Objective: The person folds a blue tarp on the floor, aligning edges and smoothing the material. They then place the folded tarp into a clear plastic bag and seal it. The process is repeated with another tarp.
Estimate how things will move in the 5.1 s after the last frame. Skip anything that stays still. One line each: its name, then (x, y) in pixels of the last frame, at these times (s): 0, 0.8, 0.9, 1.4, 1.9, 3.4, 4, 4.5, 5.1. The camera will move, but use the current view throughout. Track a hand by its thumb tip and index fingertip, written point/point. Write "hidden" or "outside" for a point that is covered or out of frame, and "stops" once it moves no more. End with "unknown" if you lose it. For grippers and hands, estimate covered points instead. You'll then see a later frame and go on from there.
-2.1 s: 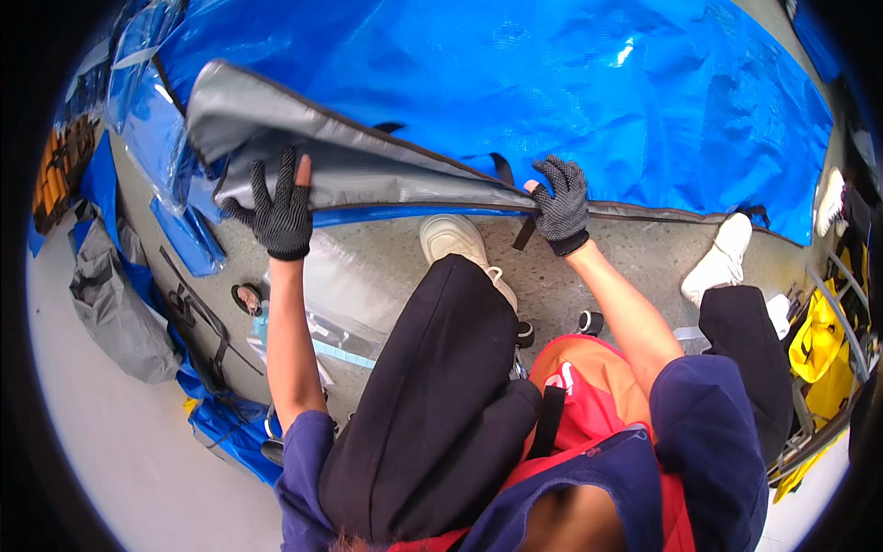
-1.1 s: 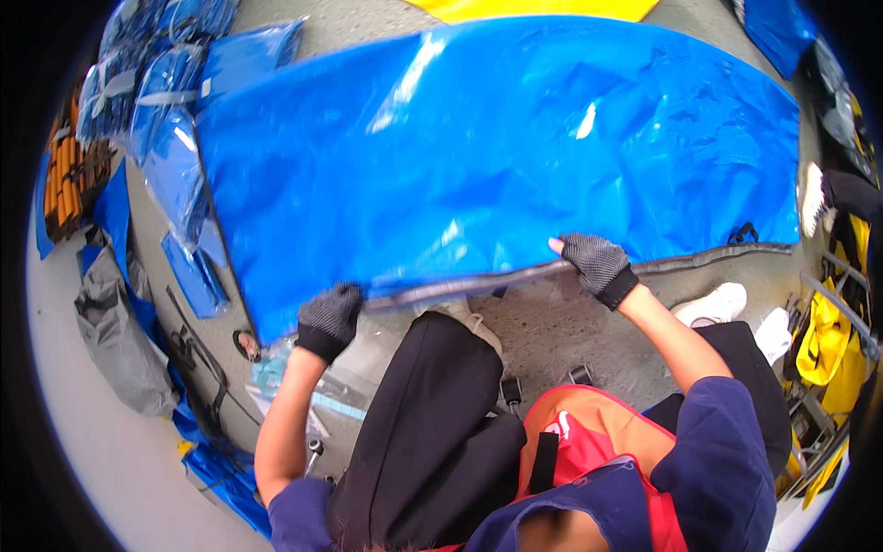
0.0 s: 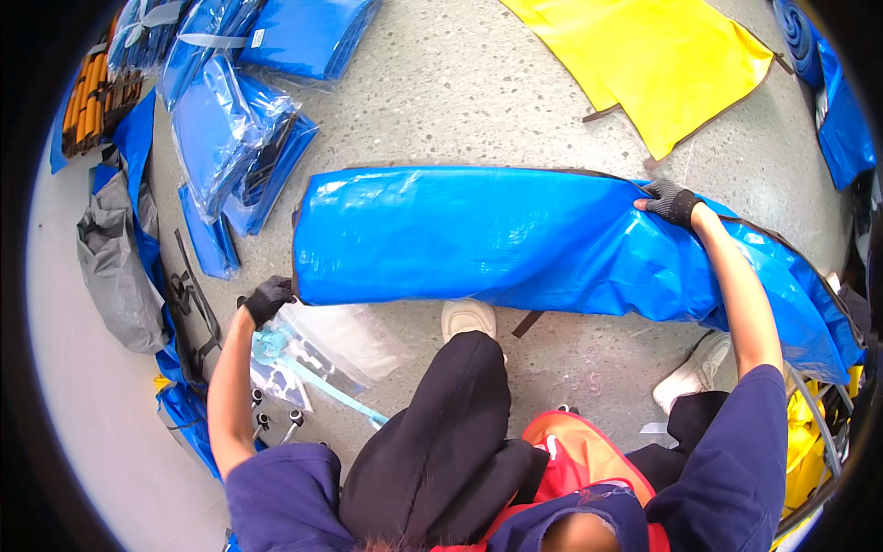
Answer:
blue tarp with dark trim: (552, 237) (557, 251) (553, 248) (604, 249) (617, 263) (662, 294) (756, 340) (745, 340) (746, 318)
left hand: (303, 301)/(309, 288) (316, 250)/(306, 254) (316, 238)/(296, 234) (425, 185)/(420, 174) (421, 222)/(417, 207) (595, 307)/(607, 226) (709, 331)/(732, 306) (736, 326)/(750, 307) (736, 352)/(745, 334)
right hand: (633, 207)/(634, 197) (617, 200)/(632, 202) (617, 201)/(632, 203) (613, 188)/(615, 178) (596, 199)/(602, 189) (646, 264)/(650, 238) (773, 430)/(773, 422) (784, 316)/(786, 304) (792, 362)/(802, 340)

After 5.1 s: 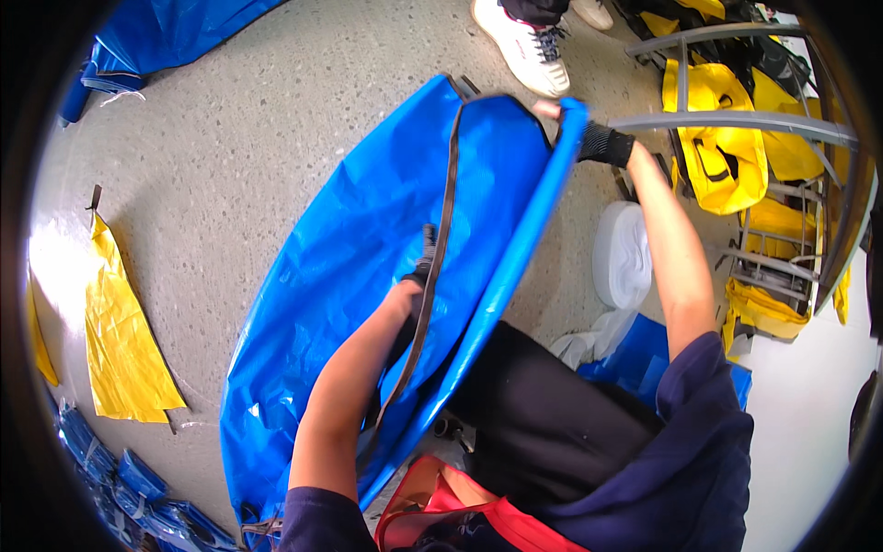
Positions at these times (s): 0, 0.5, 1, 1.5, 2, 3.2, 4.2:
blue tarp with dark trim: (400, 262) (364, 268) (333, 305) (336, 342) (357, 298) (360, 296) (343, 336)
left hand: (459, 274)/(452, 238) (260, 334)/(283, 334) (256, 367)/(249, 360) (281, 399)/(242, 401) (286, 368)/(246, 374) (325, 279)/(294, 259) (329, 319)/(285, 312)
right hand: (543, 158)/(525, 111) (470, 107)/(481, 94) (513, 103)/(510, 92) (486, 93)/(499, 86) (355, 252)/(319, 218) (383, 189)/(357, 156) (481, 163)/(515, 149)

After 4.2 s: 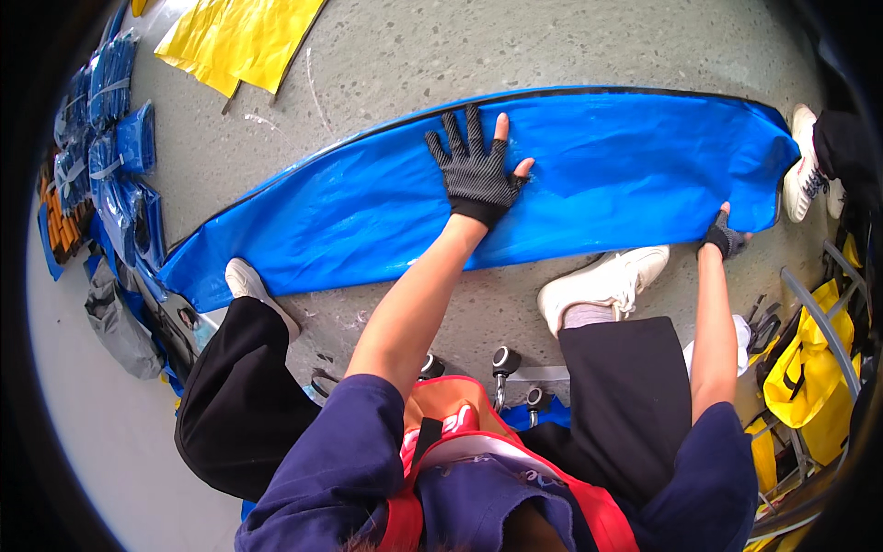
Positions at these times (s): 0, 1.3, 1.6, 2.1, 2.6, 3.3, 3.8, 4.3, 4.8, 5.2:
blue tarp with dark trim: (504, 186) (237, 262) (272, 235) (306, 216) (302, 230) (292, 237) (266, 232) (235, 256) (240, 255) (257, 249)
left hand: (535, 162)/(505, 113) (163, 292)/(200, 260) (188, 279)/(209, 268) (223, 260)/(223, 252) (215, 275)/(213, 270) (231, 257)/(229, 247) (214, 251)/(214, 249) (235, 269)/(219, 251) (256, 235)/(235, 207) (272, 238)/(265, 208)
right hand: (716, 200)/(736, 220) (277, 297)/(252, 284) (291, 290)/(268, 283) (328, 290)/(331, 278) (426, 209)/(438, 201) (386, 251)/(396, 201) (328, 221)/(316, 176) (218, 245)/(204, 243) (212, 246)/(206, 239) (221, 228)/(219, 234)

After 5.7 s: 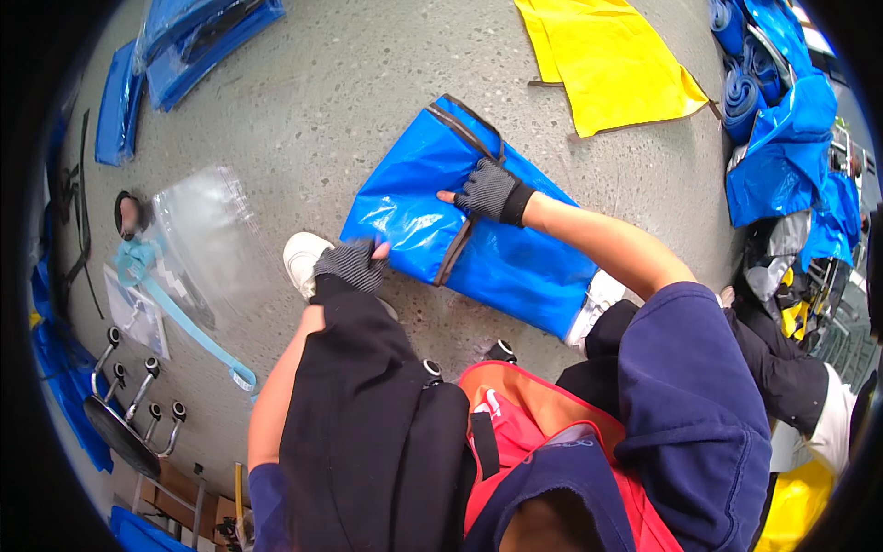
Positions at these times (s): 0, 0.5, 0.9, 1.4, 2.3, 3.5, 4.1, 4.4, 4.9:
blue tarp with dark trim: (469, 228) (488, 220) (496, 232) (502, 238) (494, 209) (468, 206) stops
left hand: (400, 249)/(379, 228) (457, 282)/(440, 219) (472, 271)/(467, 224) (536, 293)/(547, 245) (513, 202)/(519, 189) (474, 277)/(451, 247) (484, 302)/(482, 281) (471, 332)/(494, 293) (482, 234)/(483, 195)
right hand: (472, 197)/(446, 198) (423, 182)/(406, 155) (536, 217)/(553, 190) (576, 303)/(587, 294) (473, 265)/(525, 229) (546, 198)/(539, 189) (533, 196)/(543, 201) (479, 216)/(468, 182) (536, 270)/(517, 245)

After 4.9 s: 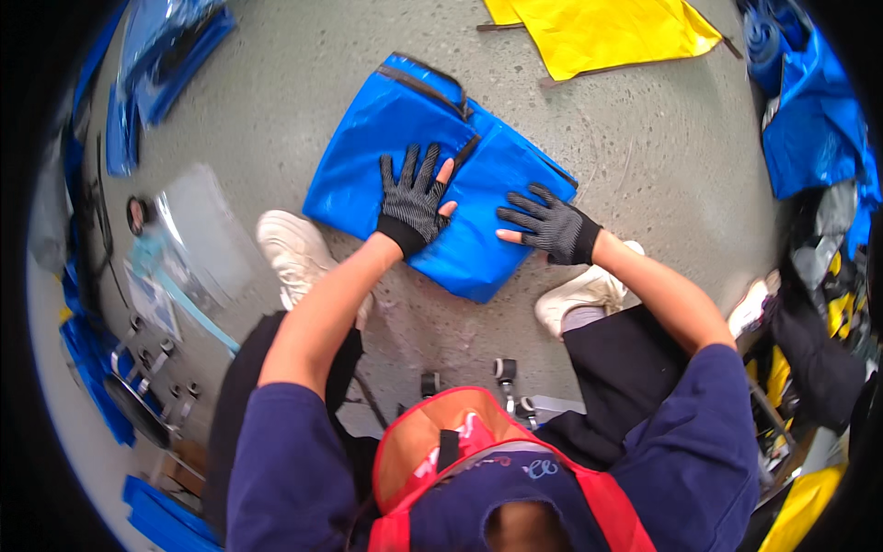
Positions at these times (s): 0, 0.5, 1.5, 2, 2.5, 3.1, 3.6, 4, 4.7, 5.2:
blue tarp with dark trim: (439, 179) (457, 199) (454, 189) (459, 195) (368, 90) (386, 157) (353, 174) (303, 167) (271, 202) (251, 215)
clear plastic bag: hidden hidden hidden hidden (197, 227) (197, 227) (197, 227) (204, 220) (187, 233) (177, 231)
left hand: (457, 204)/(453, 159) (458, 202)/(486, 189) (409, 214)/(367, 209) (416, 183)/(382, 160) (390, 188)/(381, 182) (186, 230)/(185, 233) (150, 206)/(143, 214) (255, 236)/(228, 223) (212, 248)/(212, 232) (209, 245)/(205, 242)
right hand: (526, 244)/(496, 215) (501, 189)/(494, 148) (428, 185)/(409, 147) (429, 143)/(455, 132) (344, 119)/(392, 89) (410, 161)/(425, 139) (366, 164)/(389, 138) (306, 147)/(330, 130) (266, 179)/(284, 165) (204, 215)/(223, 176)

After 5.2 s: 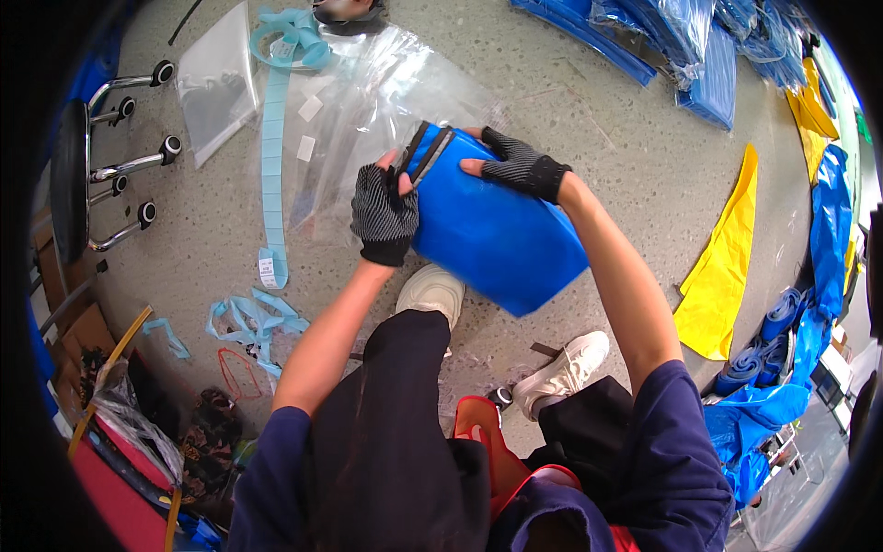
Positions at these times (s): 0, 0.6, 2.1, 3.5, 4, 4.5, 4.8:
blue tarp with dark trim: (490, 224) (480, 225) outside outside outside (511, 545) outside
clear plastic bag: (407, 124) (413, 122) outside hidden outside outside outside
left hand: (406, 175)/(397, 161) (411, 158)/(407, 156) outside/(579, 551) outside outside outside/(533, 470) outside
right hand: (463, 168)/(473, 129) (447, 167)/(453, 148) outside/(702, 469) unknown

